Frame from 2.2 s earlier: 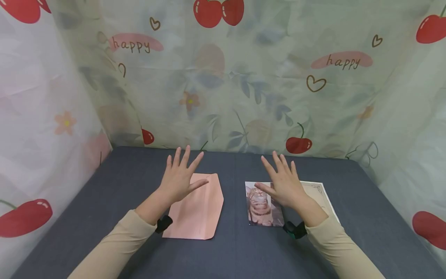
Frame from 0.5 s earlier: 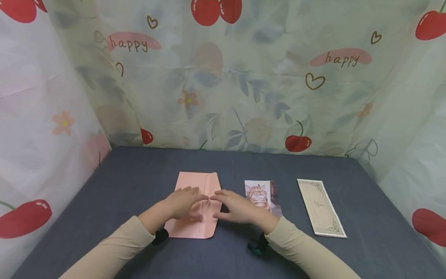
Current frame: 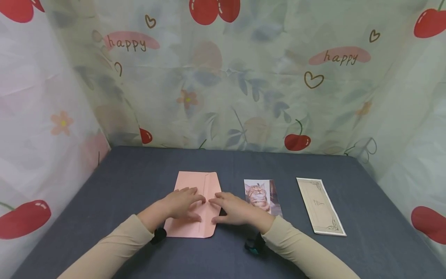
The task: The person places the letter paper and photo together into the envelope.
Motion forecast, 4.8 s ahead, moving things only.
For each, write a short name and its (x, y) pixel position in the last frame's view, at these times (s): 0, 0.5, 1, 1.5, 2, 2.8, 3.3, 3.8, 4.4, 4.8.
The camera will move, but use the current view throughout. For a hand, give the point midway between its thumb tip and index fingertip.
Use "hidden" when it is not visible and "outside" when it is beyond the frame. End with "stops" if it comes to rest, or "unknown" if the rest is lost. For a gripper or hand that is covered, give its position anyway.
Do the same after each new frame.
right hand: (211, 208) (211, 210) (212, 211) (212, 210) (212, 210) (216, 201) (229, 195) (247, 192) (272, 187) (275, 192)

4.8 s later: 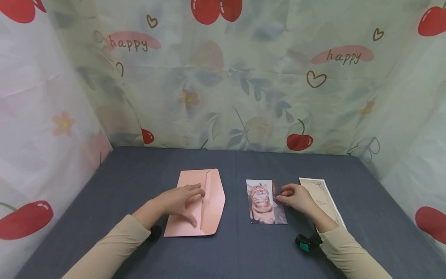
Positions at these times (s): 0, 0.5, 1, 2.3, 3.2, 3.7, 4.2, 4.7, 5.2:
cat photo: (266, 201) (265, 202) (265, 202) (265, 197) (262, 191) (257, 190) (252, 190) (248, 190) (241, 191)
right hand: (277, 192) (276, 193) (276, 194) (277, 187) (274, 181) (269, 180) (265, 179) (261, 179) (255, 179)

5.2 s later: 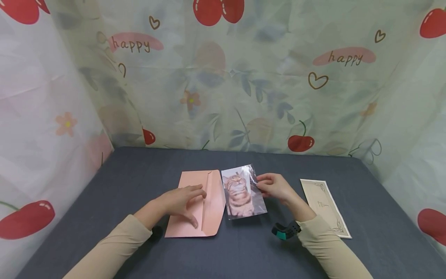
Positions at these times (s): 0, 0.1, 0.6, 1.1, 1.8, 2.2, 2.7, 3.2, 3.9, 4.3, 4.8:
cat photo: (242, 191) (241, 192) (236, 193) (232, 194) (228, 197) (226, 197) (221, 198) (217, 198) (213, 198) (210, 198) (208, 199)
right hand: (256, 180) (255, 181) (249, 182) (245, 183) (242, 185) (240, 186) (235, 186) (232, 187) (228, 188) (226, 188) (223, 188)

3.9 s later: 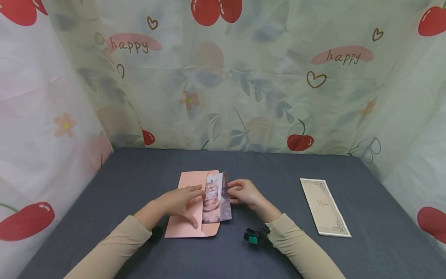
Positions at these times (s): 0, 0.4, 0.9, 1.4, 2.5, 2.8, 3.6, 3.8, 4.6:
right hand: (228, 187) (225, 187) (223, 188) (220, 188) (216, 187) (214, 187) (213, 187) stops

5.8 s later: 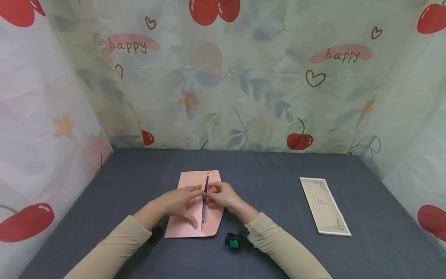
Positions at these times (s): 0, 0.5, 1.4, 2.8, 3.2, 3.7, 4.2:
right hand: (208, 187) (207, 187) (216, 190) (277, 180) (299, 177) (322, 182) (329, 189)

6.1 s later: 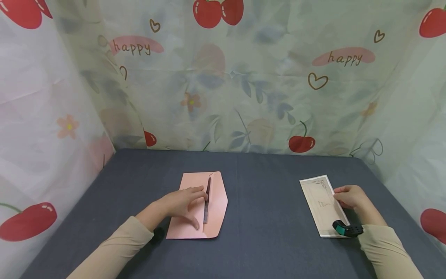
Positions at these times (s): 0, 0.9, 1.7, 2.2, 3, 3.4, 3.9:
cream letter paper with ornate border: (324, 205) (316, 197) (302, 195) (292, 194) (274, 195) (266, 195) (259, 195)
right hand: (331, 193) (321, 183) (307, 178) (298, 178) (280, 179) (273, 180) (266, 179)

